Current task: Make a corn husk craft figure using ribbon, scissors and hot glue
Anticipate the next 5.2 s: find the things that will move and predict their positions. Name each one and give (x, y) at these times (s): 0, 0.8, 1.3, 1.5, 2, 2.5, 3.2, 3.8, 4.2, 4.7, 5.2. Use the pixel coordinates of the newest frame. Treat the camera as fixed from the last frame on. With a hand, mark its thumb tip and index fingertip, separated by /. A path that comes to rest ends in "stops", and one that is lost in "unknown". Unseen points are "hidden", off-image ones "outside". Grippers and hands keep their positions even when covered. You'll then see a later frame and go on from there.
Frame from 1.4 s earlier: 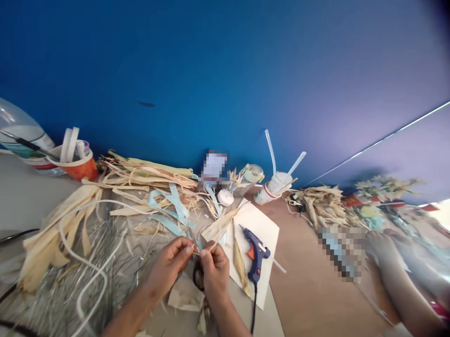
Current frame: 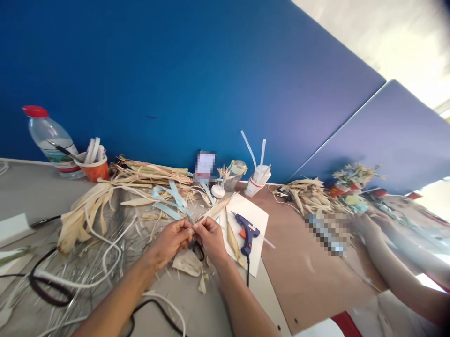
small thin corn husk strip: (193, 227) (191, 228) (195, 224) (193, 223) (195, 223) (200, 216) (195, 219) (195, 218) (193, 221) (190, 223) (195, 221)
left hand: (196, 227)/(191, 233) (195, 230)/(193, 233) (196, 226)/(193, 230) (194, 222)/(189, 231) (195, 227)/(192, 223) (187, 215)/(193, 221) (193, 226)/(192, 219) (196, 225)/(193, 218) (195, 224)/(193, 218) (192, 223)/(190, 219) (194, 225)/(192, 224)
right hand: (194, 223)/(198, 229) (192, 231)/(189, 228) (197, 223)/(196, 225) (196, 224)/(194, 226) (198, 221)/(196, 226) (204, 214)/(202, 220) (200, 215)/(198, 222) (198, 215)/(196, 221) (195, 220)/(197, 223) (193, 222)/(193, 225) (201, 221)/(198, 216)

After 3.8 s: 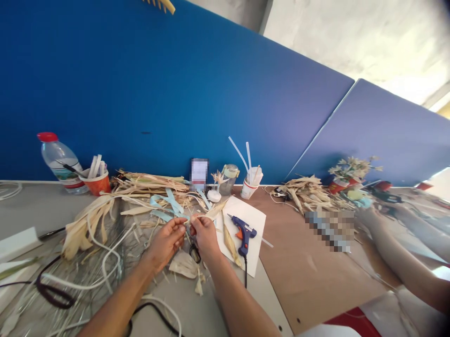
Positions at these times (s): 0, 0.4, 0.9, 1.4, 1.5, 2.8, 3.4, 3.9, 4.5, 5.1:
black-handled scissors: (192, 245) (192, 245) (192, 245) (192, 245) (192, 245) (192, 245) (192, 245) (191, 243) (196, 223) (185, 234)
small thin corn husk strip: (188, 221) (186, 224) (184, 225) (187, 223) (187, 226) (189, 224) (169, 216) (167, 216) (168, 215) (175, 218)
left hand: (188, 226)/(187, 221) (188, 226)/(187, 221) (185, 225)/(184, 222) (187, 226)/(186, 226) (190, 230)/(189, 230) (189, 226)/(188, 232) (171, 216)/(170, 220) (168, 216)/(168, 220) (168, 216)/(168, 220) (175, 219)/(175, 220)
right hand: (191, 218)/(190, 224) (188, 222)/(190, 225) (185, 224)/(186, 227) (193, 223)/(190, 219) (190, 225)/(187, 225) (191, 220)/(191, 225) (196, 238)/(196, 238) (199, 253)/(198, 245) (193, 231)/(191, 220) (187, 243)/(182, 229)

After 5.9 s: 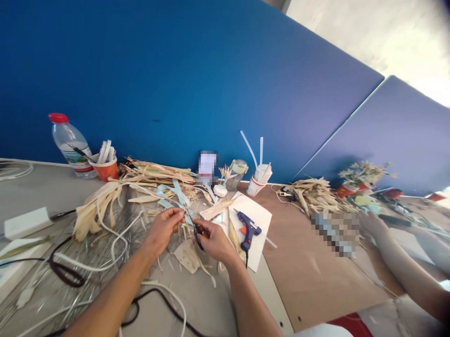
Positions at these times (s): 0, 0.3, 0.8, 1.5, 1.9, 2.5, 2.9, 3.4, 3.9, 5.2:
black-handled scissors: (195, 227) (193, 229) (194, 228) (197, 226) (207, 217) (197, 224) (202, 224) stops
small thin corn husk strip: (185, 213) (183, 213) (183, 214) (184, 215) (181, 215) (182, 205) (184, 209) (192, 214) (194, 217) hidden
left hand: (187, 212)/(184, 215) (186, 213)/(183, 217) (185, 215)/(182, 219) (186, 214)/(182, 219) (183, 216)/(184, 214) (176, 207)/(181, 206) (182, 214)/(184, 210) (190, 221)/(190, 215) (193, 224)/(192, 221) (182, 212)/(179, 212)
right hand: (196, 237)/(189, 221) (196, 238)/(187, 226) (200, 239)/(188, 226) (201, 236)/(192, 223) (208, 228)/(212, 214) (206, 217)/(203, 212) (196, 212)/(193, 212) (197, 211)/(197, 212) (195, 212)/(196, 215) (189, 242)/(190, 241)

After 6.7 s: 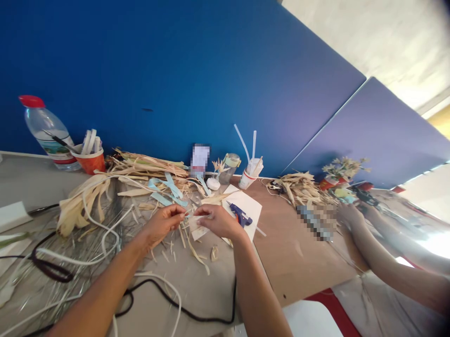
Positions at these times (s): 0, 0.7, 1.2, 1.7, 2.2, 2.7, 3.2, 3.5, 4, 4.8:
short wide corn husk piece: (198, 225) (193, 222) (191, 222) (199, 201) (183, 208) (183, 211) (181, 210) (180, 210) (180, 207) (182, 209)
left hand: (188, 214)/(187, 216) (187, 211)/(185, 214) (189, 214)/(188, 217) (185, 208)/(183, 210) (186, 207)/(184, 210) (185, 209)/(184, 212) (184, 208)/(182, 212) (183, 208)/(182, 211) stops
right hand: (199, 221)/(194, 217) (199, 219)/(195, 200) (199, 220)/(194, 213) (203, 209)/(204, 208) (195, 210)/(195, 211) (202, 222)/(210, 214) (209, 221)/(209, 215) (207, 222)/(207, 216) (203, 217)/(202, 209) (184, 234)/(179, 226)

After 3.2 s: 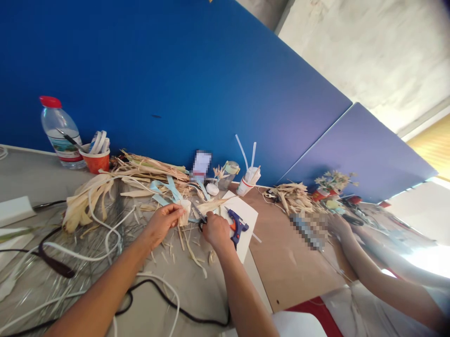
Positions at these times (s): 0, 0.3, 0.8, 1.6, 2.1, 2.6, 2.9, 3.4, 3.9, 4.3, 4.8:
black-handled scissors: (202, 218) (201, 217) (207, 209) (190, 223) (189, 222) (189, 222) (189, 222) (189, 221) (206, 217) (207, 214) (190, 224)
right hand: (208, 225)/(208, 219) (206, 225)/(206, 220) (204, 219)/(203, 212) (186, 235)/(181, 228) (185, 235)/(181, 229) (186, 235)/(182, 229) (185, 236)/(183, 228) (185, 234)/(183, 228) (193, 226)/(198, 217) (196, 224)/(200, 216) (184, 236)/(182, 227)

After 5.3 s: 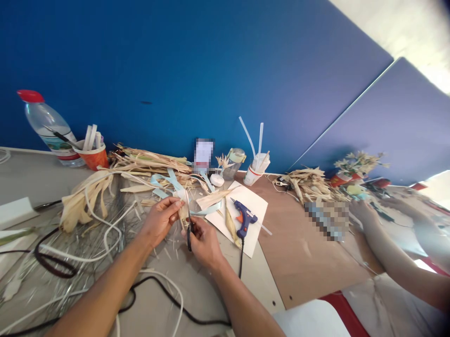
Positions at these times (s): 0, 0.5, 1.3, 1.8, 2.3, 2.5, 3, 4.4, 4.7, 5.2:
black-handled scissors: (189, 219) (189, 219) (213, 206) (215, 205) (216, 206) (212, 207) (235, 207) (237, 205) (223, 206) (214, 205)
short wide corn husk piece: (181, 203) (182, 203) (189, 214) (188, 217) (192, 218) (187, 210) (170, 195) hidden hidden hidden
long pale corn husk piece: (212, 198) (212, 198) (212, 198) (212, 198) (212, 198) (212, 198) (212, 198) (212, 198) (212, 202) (205, 221)
left hand: (183, 203)/(181, 204) (183, 203)/(182, 205) (191, 211)/(189, 215) (192, 215)/(189, 220) (190, 215)/(189, 218) (186, 208)/(184, 210) (170, 194)/(170, 197) (199, 222)/(200, 225) (196, 215)/(196, 219) (196, 220)/(194, 224)
right hand: (184, 232)/(182, 222) (183, 231)/(181, 223) (201, 215)/(207, 204) (206, 214)/(210, 206) (209, 212)/(211, 204) (205, 216)/(206, 206) (224, 208)/(232, 201) (227, 205)/(234, 202) (212, 210)/(219, 203) (207, 215)/(210, 205)

